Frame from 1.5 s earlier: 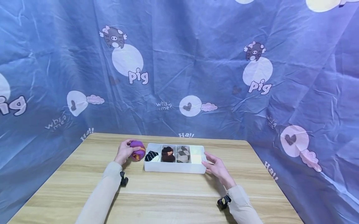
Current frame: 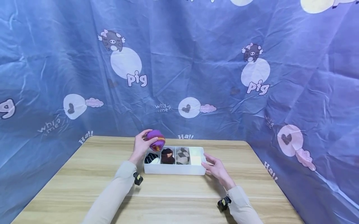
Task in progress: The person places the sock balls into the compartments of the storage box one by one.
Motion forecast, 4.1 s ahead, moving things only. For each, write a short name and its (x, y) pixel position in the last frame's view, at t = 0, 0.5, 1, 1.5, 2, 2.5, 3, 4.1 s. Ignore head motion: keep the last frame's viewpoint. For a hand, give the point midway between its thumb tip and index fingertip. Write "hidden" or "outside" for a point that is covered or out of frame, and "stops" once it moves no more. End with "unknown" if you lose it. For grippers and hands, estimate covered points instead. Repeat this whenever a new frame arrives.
purple sock ball with orange stripes: (156, 140) (166, 142) (174, 144) (183, 146) (194, 150) (196, 153) (196, 154) (198, 157)
left hand: (157, 135) (168, 137) (177, 138) (186, 140) (196, 145) (199, 148) (199, 149) (201, 152)

